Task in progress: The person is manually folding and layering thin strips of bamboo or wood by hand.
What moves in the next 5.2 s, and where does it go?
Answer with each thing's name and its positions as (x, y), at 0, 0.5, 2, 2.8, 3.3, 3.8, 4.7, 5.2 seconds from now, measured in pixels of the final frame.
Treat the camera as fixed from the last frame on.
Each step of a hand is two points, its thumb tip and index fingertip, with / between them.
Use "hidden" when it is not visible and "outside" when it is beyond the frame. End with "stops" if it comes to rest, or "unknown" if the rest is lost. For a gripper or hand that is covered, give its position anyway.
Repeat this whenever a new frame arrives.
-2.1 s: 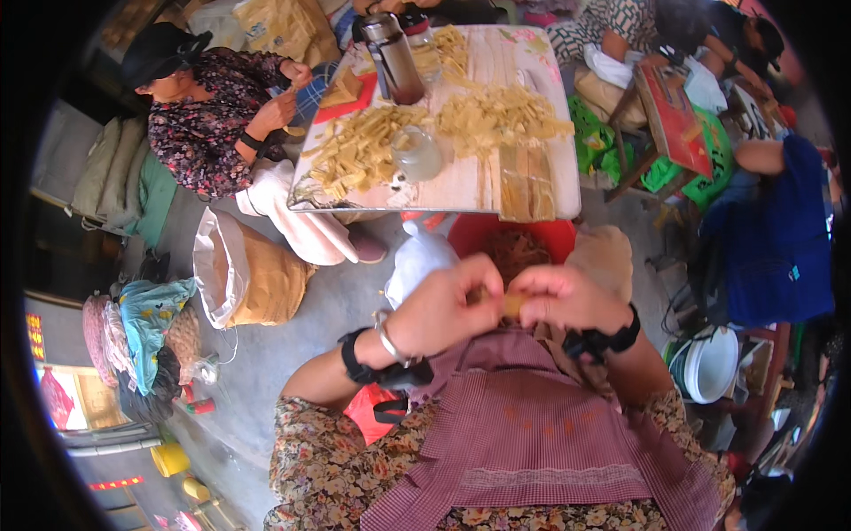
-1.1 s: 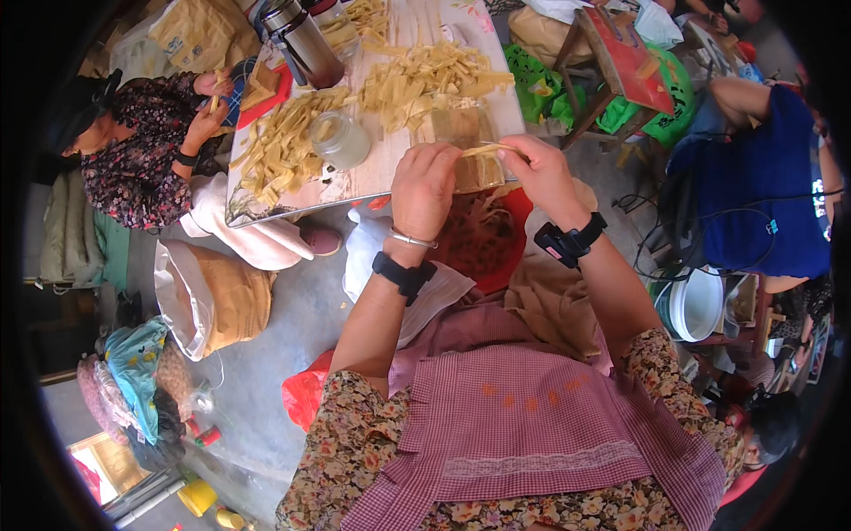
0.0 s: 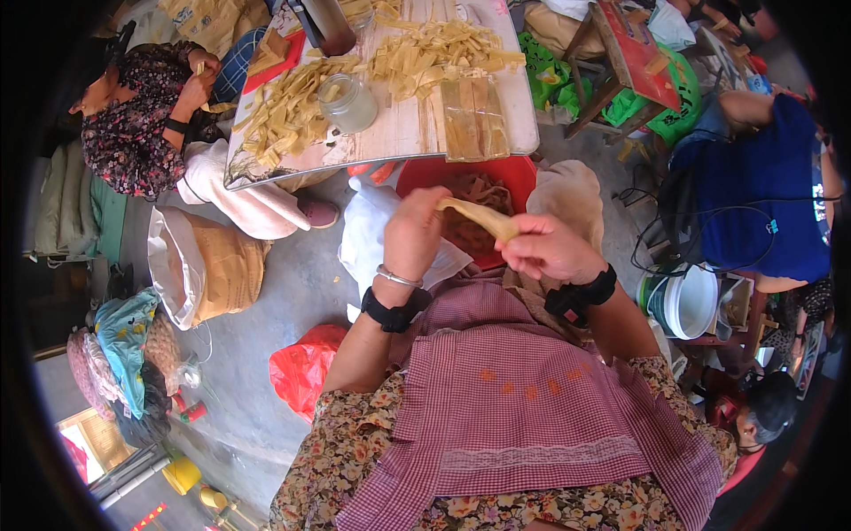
pale yellow flexible strip: (484, 216) (500, 229) (499, 231) (490, 225) (502, 238) (490, 244) (497, 214) (484, 126)
left hand: (442, 214)/(448, 200) (484, 234)/(490, 222) (490, 231)/(488, 221) (479, 225)/(475, 244) (472, 246)/(472, 262) (481, 232)/(482, 237) (469, 220)/(468, 208) (451, 133)/(461, 123)
right hand: (507, 245)/(490, 244) (502, 236)/(495, 230) (502, 231)/(496, 225) (512, 230)/(501, 229) (529, 218)/(528, 220) (512, 229)/(513, 235) (520, 206)/(518, 211) (507, 129)/(505, 120)

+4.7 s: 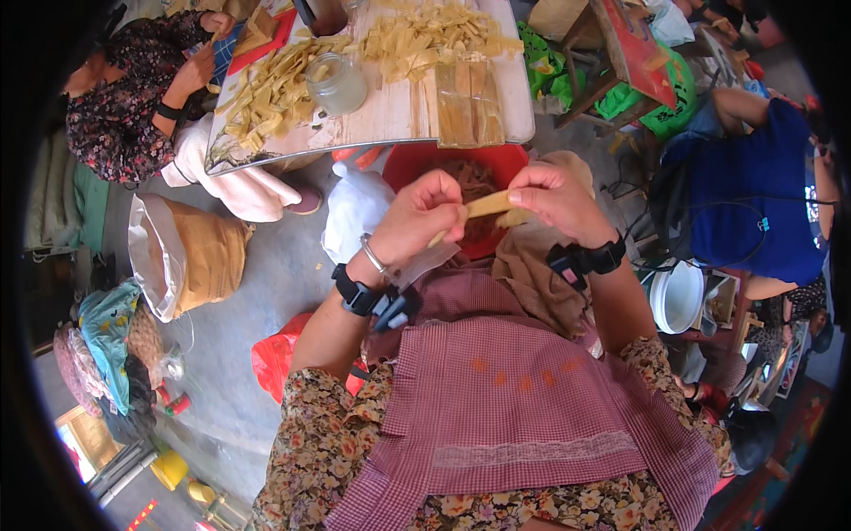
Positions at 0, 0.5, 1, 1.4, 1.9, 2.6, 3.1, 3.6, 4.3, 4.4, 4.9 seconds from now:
pale yellow flexible strip: (489, 204) (479, 113) (485, 193) (478, 211) (490, 213) (492, 236) (492, 231) (484, 236) (484, 235) (494, 229) (473, 240)
left hand: (460, 210)/(460, 198) (444, 119)/(454, 109) (458, 200)/(477, 174) (470, 236)/(479, 238) (472, 239)/(480, 227) (483, 243)/(480, 235) (480, 231)/(474, 220) (485, 248)/(473, 238) (474, 239)/(473, 249) (472, 238)/(470, 251) (469, 220)/(481, 223)
right hand: (514, 197)/(511, 202) (502, 117)/(500, 108) (486, 201)/(473, 185) (486, 220)/(470, 202) (486, 228)/(475, 230) (487, 242)/(486, 228) (500, 230)/(487, 228) (492, 240)/(478, 237) (505, 233)/(501, 240) (518, 219)/(515, 226) (505, 220)/(503, 228)

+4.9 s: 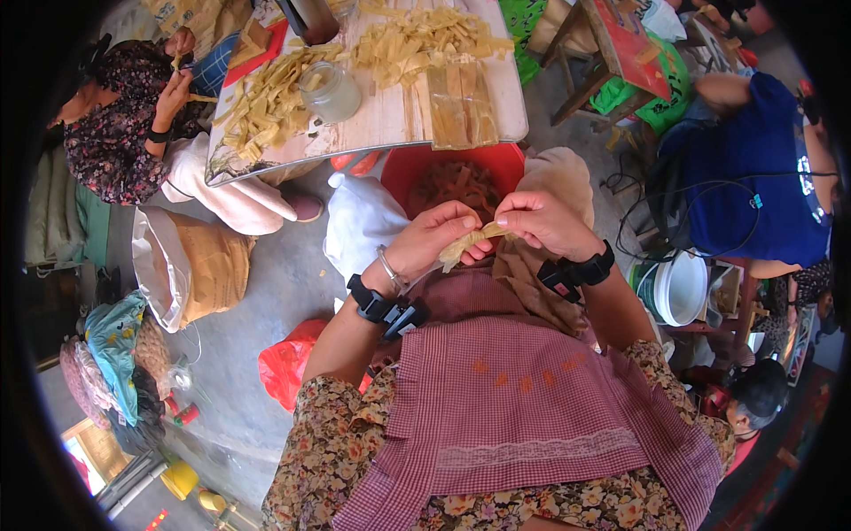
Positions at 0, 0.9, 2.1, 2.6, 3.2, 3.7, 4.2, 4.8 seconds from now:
pale yellow flexible strip: (472, 239) (485, 211) (487, 234) (478, 137) (484, 120) (467, 206) (489, 238) (498, 233)
left hand: (467, 219)/(479, 222) (449, 211)/(456, 206) (469, 239)/(458, 234) (447, 144)/(454, 133) (431, 135)/(435, 123) (431, 194)/(441, 170) (481, 245)/(489, 246) (482, 242)/(486, 234)
right hand: (502, 219)/(501, 226) (521, 205)/(515, 212) (506, 223)/(503, 228) (504, 146)/(501, 139) (503, 124)/(498, 119) (493, 235)/(485, 240) (496, 240)/(485, 226) (502, 230)/(489, 232)

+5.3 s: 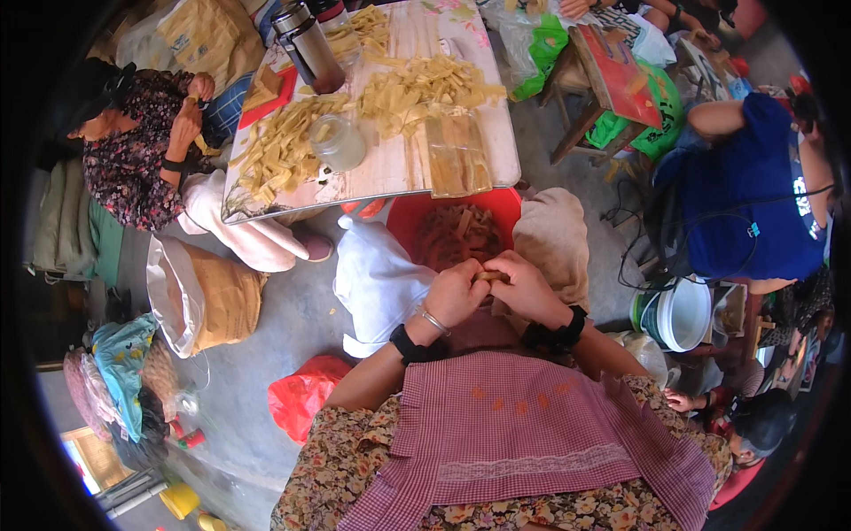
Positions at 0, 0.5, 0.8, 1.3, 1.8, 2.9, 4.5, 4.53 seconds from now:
pale yellow flexible strip: (489, 276) (488, 273) (489, 266) (482, 263) (482, 261) (463, 272) (469, 166) (470, 163)
left hand: (484, 281)/(480, 276) (479, 269)/(476, 255) (486, 285)/(478, 277) (469, 264)/(468, 277) (453, 260)/(459, 274) (474, 252)/(469, 255) (441, 177)/(447, 167) (441, 173)/(449, 163)
right hand: (490, 282)/(486, 270) (497, 280)/(484, 281) (495, 268)/(483, 268) (506, 263)/(491, 263) (524, 246)/(515, 255) (495, 256)/(487, 253) (494, 174)/(490, 164) (493, 171)/(490, 160)

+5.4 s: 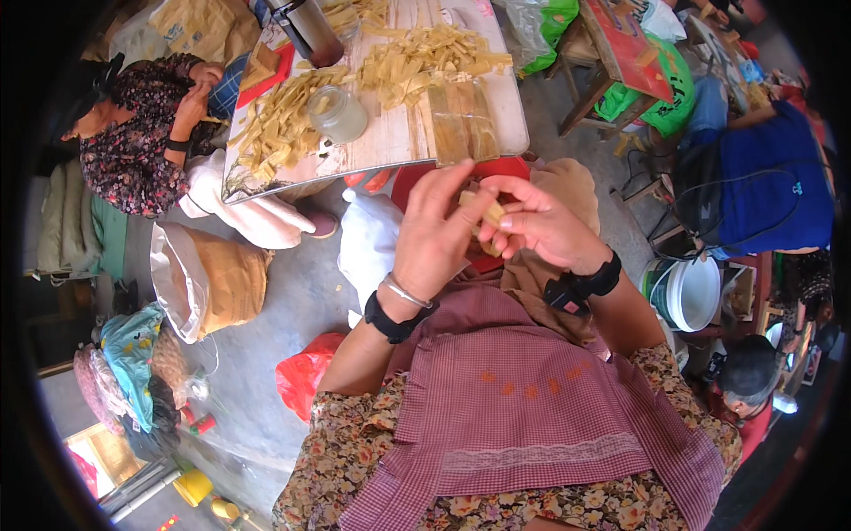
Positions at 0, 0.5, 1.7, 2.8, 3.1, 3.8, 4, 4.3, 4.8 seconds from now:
pale yellow flexible strip: (487, 212) (491, 211) (498, 205) (496, 242) (487, 230) (490, 225) (493, 220) (499, 224) (492, 241)
left hand: (463, 214)/(483, 185) (453, 233)/(461, 214) (470, 218)/(478, 215) (490, 246)/(487, 237) (479, 232)/(476, 218) (475, 223)/(474, 235) (467, 226)/(471, 236) (473, 233)/(475, 243) (480, 235)/(482, 236)
right hand: (506, 216)/(484, 189) (536, 220)/(516, 222) (500, 225)/(491, 233) (496, 252)/(490, 239) (497, 231)/(489, 222) (512, 229)/(498, 226) (521, 212)/(516, 215) (528, 209)/(525, 211) (510, 233)/(508, 238)

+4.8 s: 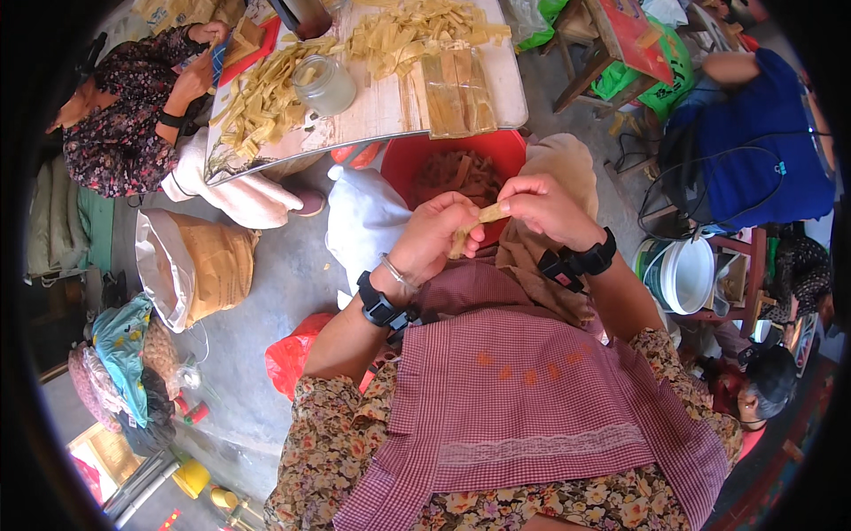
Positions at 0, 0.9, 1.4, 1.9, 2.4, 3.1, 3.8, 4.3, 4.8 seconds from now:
pale yellow flexible strip: (487, 215) (475, 90) (479, 197) (505, 149) (485, 187) (497, 188) (493, 180) (469, 205) (501, 248)
left hand: (473, 209)/(476, 210) (437, 99)/(441, 88) (473, 193)/(490, 164) (454, 195)/(459, 180) (447, 187)/(454, 183) (471, 200)/(472, 185) (478, 212)/(482, 230) (464, 225)/(476, 210) (485, 247)/(494, 227)
right hand: (505, 208)/(503, 213) (498, 92)/(494, 80) (493, 183)/(478, 195) (550, 154)/(520, 144) (491, 203)/(472, 186) (525, 193)/(508, 208) (503, 191)/(485, 182) (476, 223)/(472, 233) (501, 221)/(477, 212)

